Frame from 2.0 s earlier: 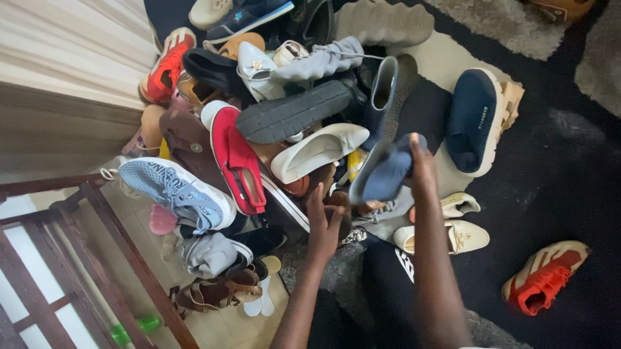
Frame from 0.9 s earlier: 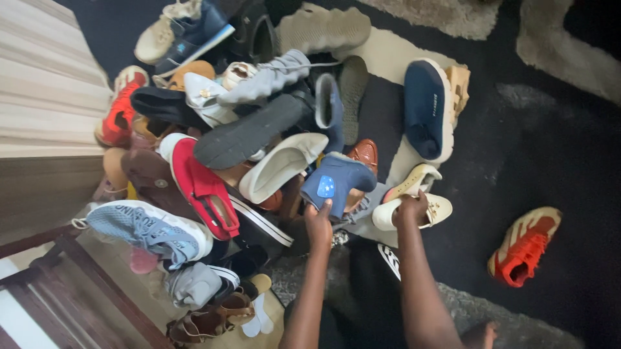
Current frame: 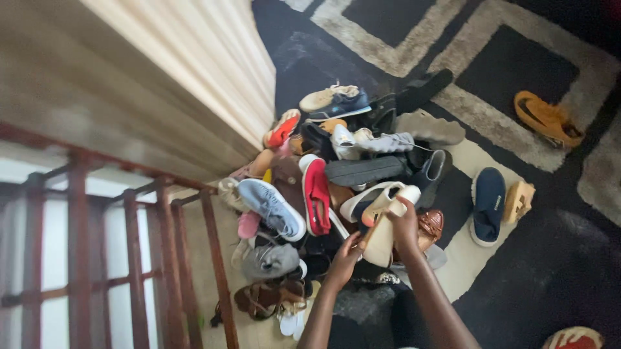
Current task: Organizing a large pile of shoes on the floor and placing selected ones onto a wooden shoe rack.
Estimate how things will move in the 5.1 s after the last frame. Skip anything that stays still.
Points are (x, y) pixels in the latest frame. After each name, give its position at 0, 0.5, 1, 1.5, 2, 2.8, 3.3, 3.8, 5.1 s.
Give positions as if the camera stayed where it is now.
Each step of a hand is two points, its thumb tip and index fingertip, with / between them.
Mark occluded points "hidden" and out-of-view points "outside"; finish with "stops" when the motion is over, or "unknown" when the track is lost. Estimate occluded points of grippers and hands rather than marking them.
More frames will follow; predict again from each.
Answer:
white loafer with gold buckle: (382, 238) (249, 242) outside outside outside outside outside stops
small cream sneaker with orange toe: (390, 205) (380, 218) stops
left hand: (362, 244)/(358, 233) (289, 282)/(261, 259) outside outside outside outside outside outside (214, 345)/(172, 342)
right hand: (386, 212)/(396, 197) (257, 245)/(248, 239) outside outside outside outside outside outside/(194, 347) (260, 322)/(258, 307)

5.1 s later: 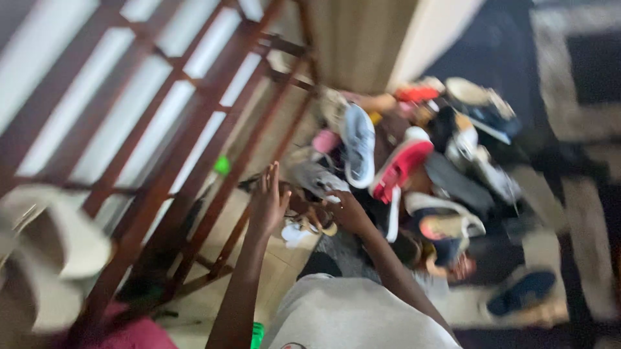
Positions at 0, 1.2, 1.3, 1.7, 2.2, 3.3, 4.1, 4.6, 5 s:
small blue rain boot: (441, 244) (441, 223) (450, 225) (490, 250) (471, 238) (436, 232) stops
cream ballet flat with bow: (432, 205) (432, 205) (432, 205) (432, 205) (432, 205) (483, 243) (342, 194) (276, 183) (211, 187)
left hand: (289, 191)/(269, 161) (348, 210)/(349, 193) (354, 212)/(355, 196) (362, 212)/(363, 197) (366, 224)/(367, 208) (389, 250)/(389, 236) (341, 219)/(319, 189) (307, 235)/(250, 213) (241, 237)/(193, 222)
right hand: (323, 206)/(325, 195) (427, 240)/(439, 241) (431, 240)/(440, 241) (470, 259)/(467, 255) (448, 253)/(448, 256) (455, 251)/(463, 254) (363, 182)/(357, 179) (307, 155)/(303, 153) (230, 172)/(215, 174)

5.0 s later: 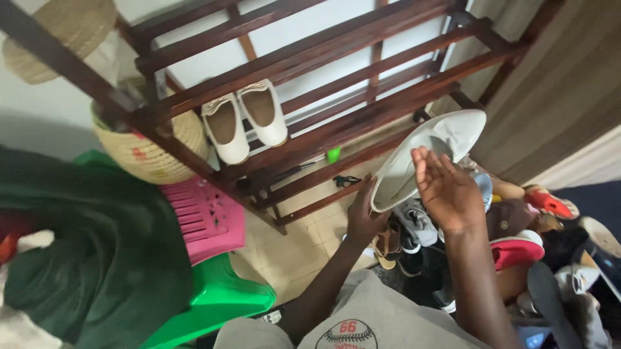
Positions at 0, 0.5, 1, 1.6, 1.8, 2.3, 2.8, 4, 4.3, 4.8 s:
cream ballet flat with bow: (425, 157) (322, 142) (210, 114) (212, 105) (206, 109) (209, 116) hidden hidden hidden hidden
tan moccasin with bow: (607, 299) (607, 299) (607, 299) (607, 299) (607, 299) (607, 299) (504, 237) (617, 316) stops
left hand: (391, 208)/(372, 174) (303, 182)/(290, 169) (217, 126)/(207, 131) (230, 117)/(210, 126) (229, 118)/(202, 132) (403, 163)/(404, 143) (427, 260)/(431, 250) (461, 272)/(454, 262) (446, 260)/(440, 239) (443, 265)/(444, 252)
right hand: (450, 156)/(430, 150) (426, 166)/(420, 161) (415, 179)/(411, 175) (415, 184)/(409, 179) (416, 185)/(411, 180) (427, 218)/(423, 213) (453, 254)/(465, 259) (492, 283)/(498, 293) (475, 271)/(506, 279) (474, 281)/(485, 280)

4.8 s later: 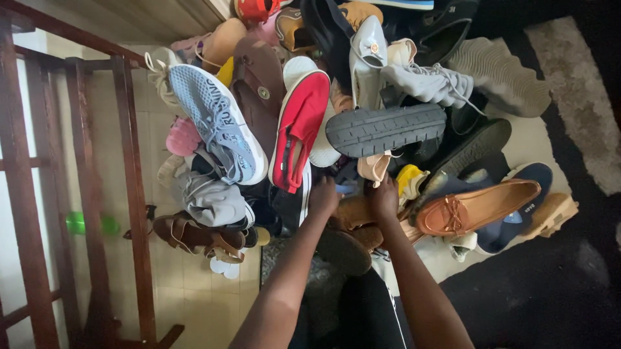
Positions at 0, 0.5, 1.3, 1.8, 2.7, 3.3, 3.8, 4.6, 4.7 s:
white flat with flower ornament: (368, 63) (368, 63) (368, 63) (368, 63) (368, 63) (368, 63) (368, 63) (458, 211) (456, 214)
grey lace-up sneaker: (429, 83) (429, 83) (444, 79) (443, 97) (530, 131) (522, 171) stops
red slip-on shoe: (300, 130) (300, 130) (307, 129) (318, 137) (365, 191) stops
black slide sandal: (328, 37) (328, 37) (328, 37) (328, 37) (328, 37) (356, 45) (378, 93) (433, 129) (433, 129)
navy slip-on with white sole: hidden hidden hidden hidden (332, 104) (339, 106) (347, 136) (371, 148) (356, 152)
small blue sandal: (344, 181) (387, 202) (455, 163) (455, 163) hidden hidden hidden hidden hidden
dark grey treaded slipper: (385, 130) (385, 130) (385, 130) (415, 152) (532, 212) (541, 220) stops
left hand: (342, 195)/(331, 181) (369, 217)/(365, 213) (321, 83)/(289, 45) (331, 111)/(320, 69) (332, 134)/(313, 114) (344, 143)/(333, 113) (338, 162)/(335, 154) (372, 216)/(371, 187) (364, 220)/(359, 188)
right hand: (372, 185)/(377, 174) (411, 200)/(402, 202) (402, 89)/(415, 68) (386, 134)/(380, 128) (492, 149)/(506, 128) (370, 92)/(414, 54) (409, 129)/(417, 127) (449, 212)/(447, 202) (442, 212)/(441, 203)

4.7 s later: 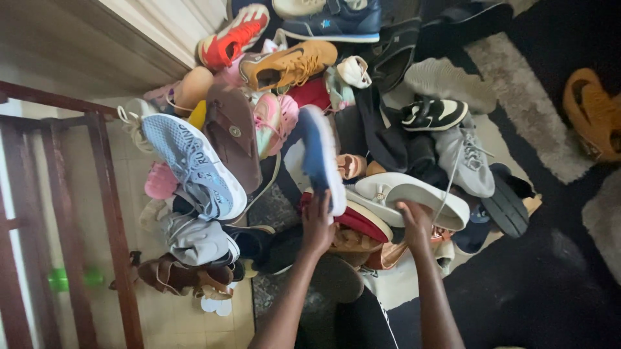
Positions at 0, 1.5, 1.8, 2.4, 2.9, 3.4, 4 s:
white flat with flower ornament: (412, 200) (105, 338) outside outside outside outside outside
navy slip-on with white sole: (321, 160) (332, 205) stops
left hand: (340, 221)/(329, 191) (170, 284)/(200, 247) outside outside outside outside outside
right hand: (402, 201)/(403, 194) outside/(192, 277) outside/(70, 332) outside outside outside outside

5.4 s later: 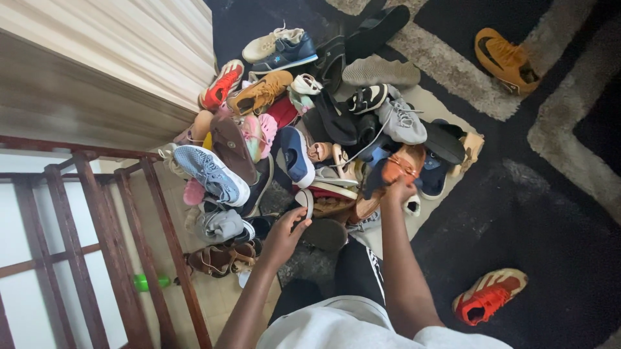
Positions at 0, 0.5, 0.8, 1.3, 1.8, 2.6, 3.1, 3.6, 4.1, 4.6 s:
tan moccasin with bow: (403, 167) (374, 157) (374, 157) (374, 157) (374, 157) (374, 157) (374, 157) (374, 157) (374, 157) hidden
small black lug-sole boot: (366, 131) (357, 139) (358, 143) (388, 173) (407, 127) (391, 94) (391, 94) (391, 94) hidden hidden
black patent flat shoe: hidden hidden hidden hidden hidden (346, 107) (347, 138) (283, 185) (132, 269) outside
left hand: (309, 221)/(305, 207) (308, 212)/(304, 203) (295, 209)/(291, 198) (289, 210)/(287, 201) (296, 212)/(292, 203) (289, 223)/(285, 216) (291, 231)/(286, 221) (264, 243)/(259, 231) (194, 285)/(155, 291) outside
right hand: (400, 176)/(404, 179) (351, 152)/(357, 133) (353, 155)/(357, 144) (414, 172)/(408, 168) (386, 132)/(418, 139) (345, 134)/(350, 106) (347, 154)/(352, 145) (297, 222)/(303, 210) (183, 306)/(170, 290) outside

